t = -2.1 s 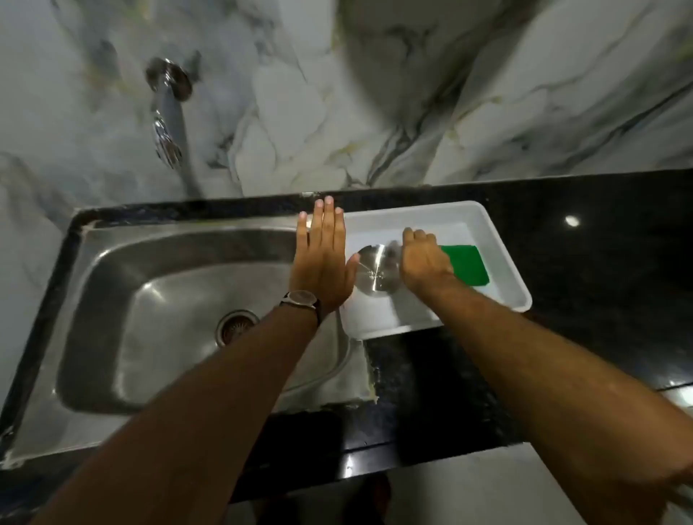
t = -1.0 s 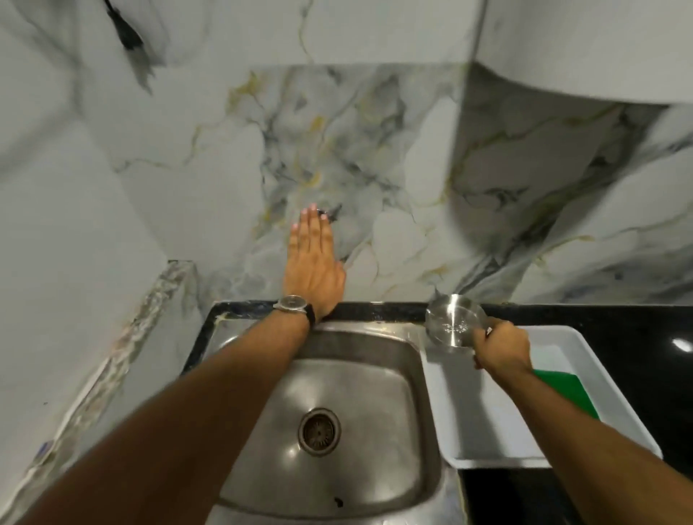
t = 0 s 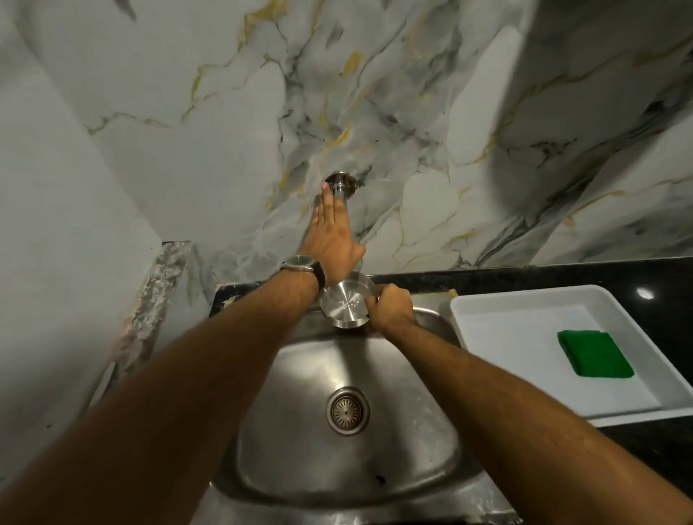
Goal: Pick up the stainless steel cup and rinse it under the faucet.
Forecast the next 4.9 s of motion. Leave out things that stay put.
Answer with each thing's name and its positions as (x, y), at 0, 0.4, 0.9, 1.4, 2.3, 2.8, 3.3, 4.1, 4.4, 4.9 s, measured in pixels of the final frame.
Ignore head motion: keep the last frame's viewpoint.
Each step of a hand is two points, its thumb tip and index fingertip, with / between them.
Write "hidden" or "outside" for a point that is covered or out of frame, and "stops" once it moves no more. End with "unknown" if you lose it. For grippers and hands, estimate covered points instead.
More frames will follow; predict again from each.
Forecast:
stainless steel cup: (348, 302) (344, 301) (339, 311) (343, 314) (346, 321) (360, 327) (366, 330) (366, 346) (367, 310) (376, 304)
left hand: (356, 244)/(333, 191) (351, 247)/(338, 192) (345, 246)/(339, 193) (342, 252)/(339, 195) (350, 249)/(336, 196) (359, 245)/(338, 196) (356, 246)/(337, 195) (360, 243)/(336, 196) (362, 241)/(338, 192) (353, 240)/(339, 196)
right hand: (373, 297)/(375, 301) (369, 298)/(372, 299) (365, 306)/(368, 306) (369, 309)/(372, 306) (371, 315)/(374, 320) (385, 332)/(386, 342) (389, 342)/(390, 354) (396, 335)/(397, 318) (379, 309)/(383, 288) (387, 325)/(384, 318)

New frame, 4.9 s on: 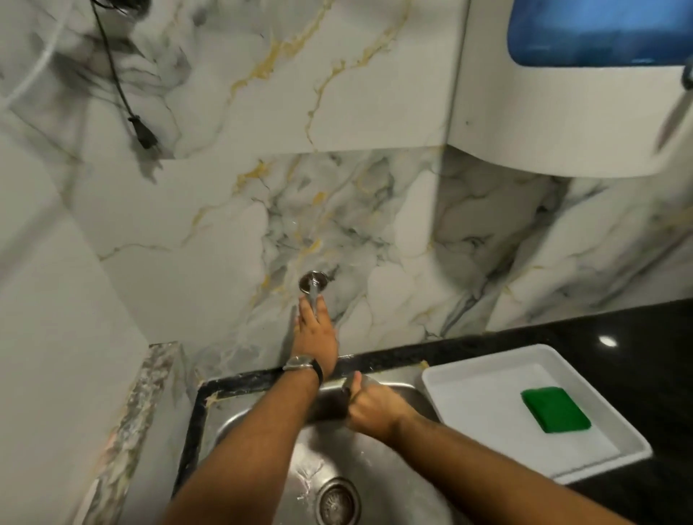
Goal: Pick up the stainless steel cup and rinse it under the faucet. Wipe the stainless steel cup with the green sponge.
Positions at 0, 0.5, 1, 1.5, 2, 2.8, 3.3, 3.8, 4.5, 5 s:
stainless steel cup: (355, 386) (393, 384) (453, 360) (456, 359) (452, 362) (434, 383) (428, 362) (430, 377) (443, 379) (430, 371)
green sponge cloth: (556, 409) (556, 409) (556, 409) (559, 400) (505, 355) (433, 368) (432, 368) (476, 395) (446, 356) (489, 376)
left hand: (329, 329)/(315, 293) (372, 335)/(358, 314) (429, 337)/(431, 349) (431, 341)/(437, 353) (440, 332)/(440, 349) (434, 329)/(427, 362) (423, 320)/(418, 349) (420, 325)/(415, 361) (423, 309)/(424, 363) (410, 314)/(404, 357)
right hand: (366, 405)/(364, 399) (424, 375)/(421, 376) (521, 364)/(524, 359) (557, 414)/(564, 402) (499, 370)/(504, 352) (446, 383)/(437, 352) (444, 393)/(427, 379) (443, 385)/(454, 389) (448, 375)/(456, 372) (470, 338)/(449, 358)

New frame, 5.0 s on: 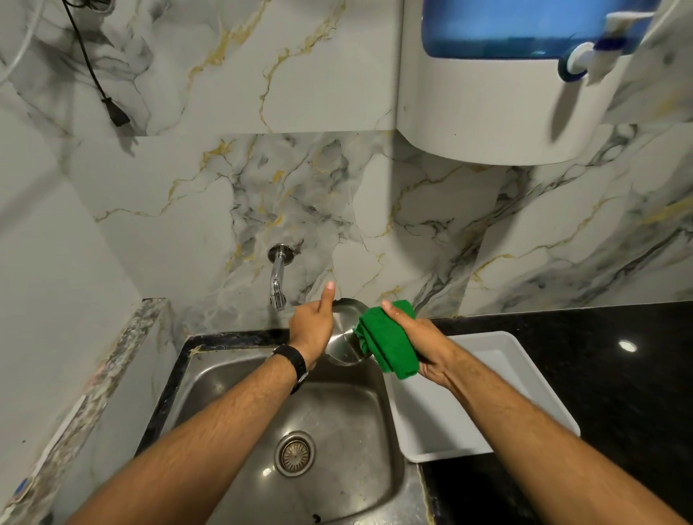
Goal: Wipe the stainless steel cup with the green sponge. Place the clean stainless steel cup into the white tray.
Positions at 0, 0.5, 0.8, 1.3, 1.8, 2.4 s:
stainless steel cup: (346, 332) (353, 341) (365, 356) (376, 361) (406, 366) (427, 372)
green sponge cloth: (389, 339) (403, 349) (436, 380) (501, 385) (487, 398) (504, 398)
left hand: (333, 282)/(327, 319) (344, 295)/(332, 329) (355, 308)/(341, 343) (367, 314)/(358, 353) (391, 320)/(388, 358) (414, 332)/(417, 355)
right hand: (379, 306)/(370, 325) (397, 314)/(392, 322) (421, 346)/(420, 350) (502, 344)/(493, 368) (496, 372)/(498, 367) (473, 349)/(465, 362)

